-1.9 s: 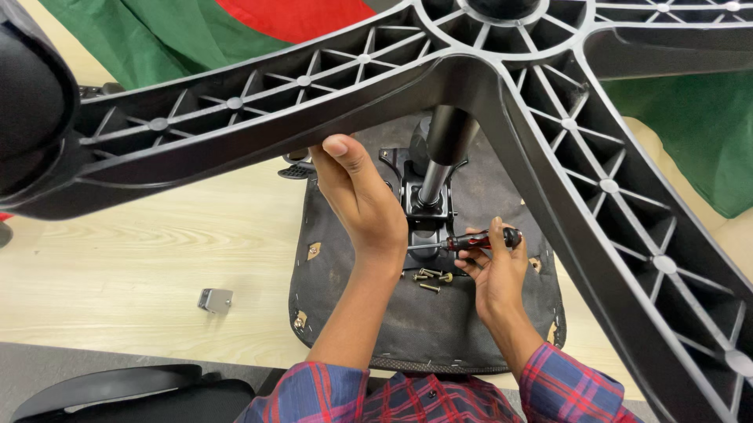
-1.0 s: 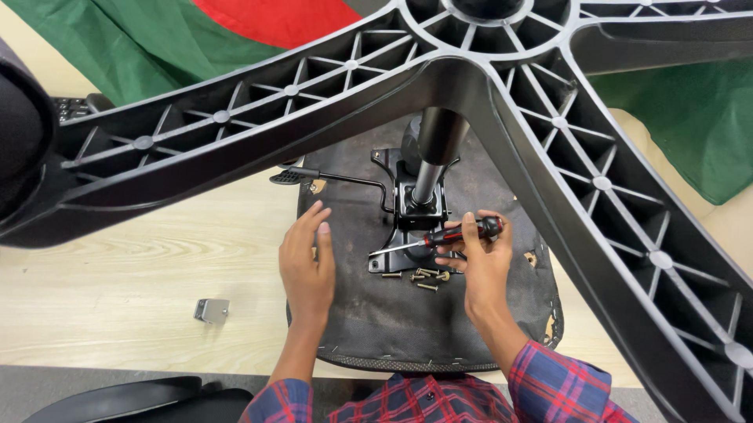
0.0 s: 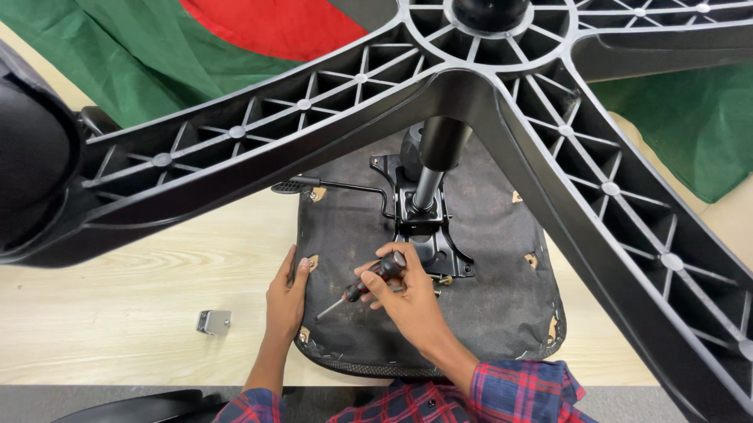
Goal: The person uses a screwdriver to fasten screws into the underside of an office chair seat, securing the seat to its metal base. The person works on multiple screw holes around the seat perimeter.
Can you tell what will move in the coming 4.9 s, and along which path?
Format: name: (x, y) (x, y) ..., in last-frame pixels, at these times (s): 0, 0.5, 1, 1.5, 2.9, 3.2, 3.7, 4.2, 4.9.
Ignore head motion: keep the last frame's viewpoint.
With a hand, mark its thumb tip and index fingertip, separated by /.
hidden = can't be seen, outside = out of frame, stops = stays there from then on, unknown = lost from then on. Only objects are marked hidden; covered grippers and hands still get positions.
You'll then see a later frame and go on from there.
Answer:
black and red screwdriver: (360, 288) (349, 299) (352, 296) (353, 295) (299, 321) (290, 335) stops
right hand: (369, 275)/(379, 256) (352, 290)/(362, 272) (355, 284)/(367, 266) (355, 285)/(370, 267) (292, 340)/(274, 307) (280, 353)/(258, 320) (279, 355)/(262, 327) (282, 366)/(269, 326) (275, 362)/(263, 336)

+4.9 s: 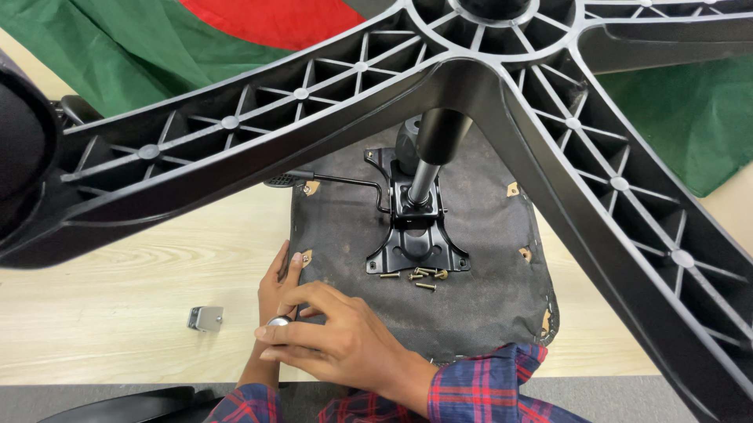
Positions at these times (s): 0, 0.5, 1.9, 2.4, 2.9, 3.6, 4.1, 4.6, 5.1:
black and red screwdriver: (282, 325) (277, 328) (282, 325) (282, 322) (284, 324) (289, 311) (297, 315) (296, 319) (288, 330)
right hand: (268, 357)/(256, 332) (268, 366)/(256, 330) (271, 350)/(260, 327) (269, 350)/(257, 320) (275, 358)/(266, 324) (281, 335)/(272, 313) (292, 332)/(286, 304) (288, 342)/(279, 309) (282, 351)/(268, 320)

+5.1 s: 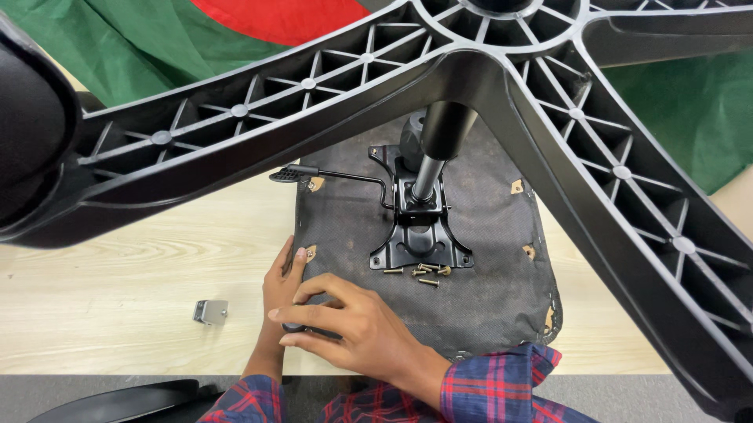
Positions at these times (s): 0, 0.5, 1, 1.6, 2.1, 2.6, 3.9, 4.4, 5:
black and red screwdriver: (294, 324) (294, 322) (297, 316) (297, 314) (297, 315) (296, 315) (298, 304) stops
right hand: (288, 345)/(274, 314) (286, 344)/(275, 305) (297, 340)/(288, 302) (292, 336)/(287, 302) (294, 343)/(288, 301) (294, 342)/(287, 301) (300, 321)/(282, 277) (296, 323)/(284, 288) (298, 320)/(282, 286)

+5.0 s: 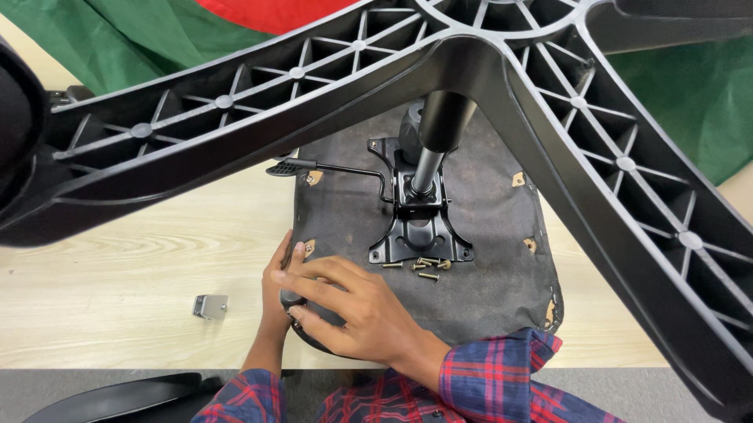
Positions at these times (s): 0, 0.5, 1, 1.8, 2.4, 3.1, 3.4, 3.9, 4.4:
black and red screwdriver: (292, 300) (294, 295) (294, 299) (293, 303) (285, 321) (287, 319) stops
right hand: (296, 315)/(280, 280) (293, 317)/(279, 292) (292, 319)/(277, 296) (291, 320)/(282, 288) (286, 338)/(267, 309) (288, 347)/(272, 322) (286, 339)/(266, 317) (290, 333)/(270, 309) (287, 341)/(272, 315)

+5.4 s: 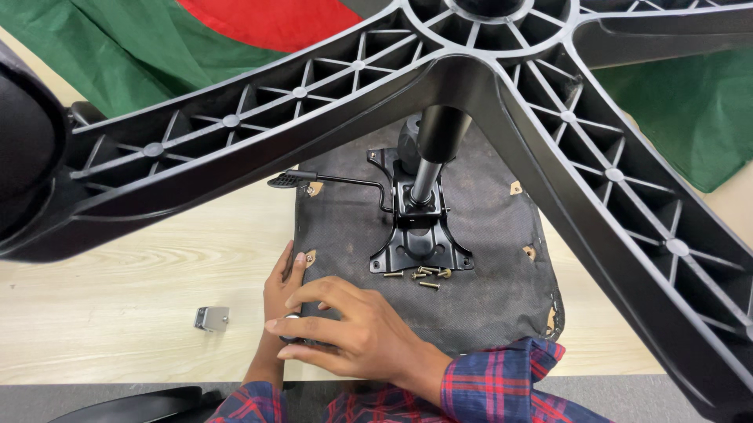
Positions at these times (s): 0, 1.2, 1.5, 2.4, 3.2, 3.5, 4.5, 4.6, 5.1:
right hand: (286, 356)/(274, 326) (285, 354)/(271, 330) (296, 341)/(272, 319) (280, 358)/(267, 332) (288, 348)/(263, 324) (279, 368)/(263, 341) (291, 350)/(263, 329) (283, 371)/(269, 334) (284, 360)/(263, 341)

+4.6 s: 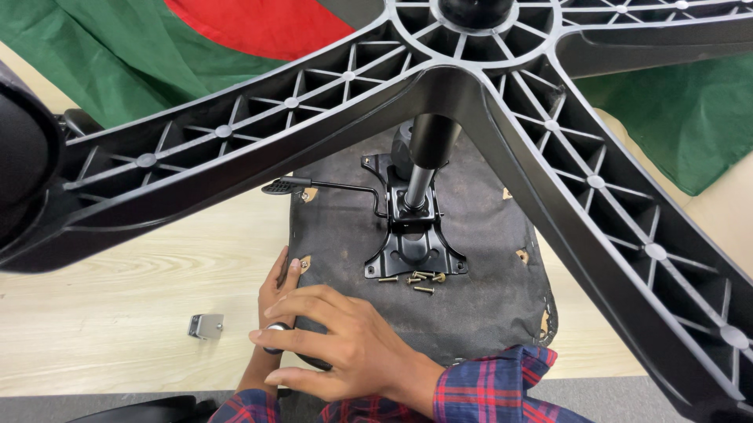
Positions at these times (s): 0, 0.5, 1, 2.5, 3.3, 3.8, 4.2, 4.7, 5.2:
right hand: (277, 377)/(262, 340) (278, 366)/(257, 347) (279, 357)/(257, 336) (282, 350)/(258, 324) (277, 369)/(261, 337) (278, 355)/(255, 334) (270, 365)/(254, 339) (274, 375)/(258, 346) (279, 355)/(258, 336)

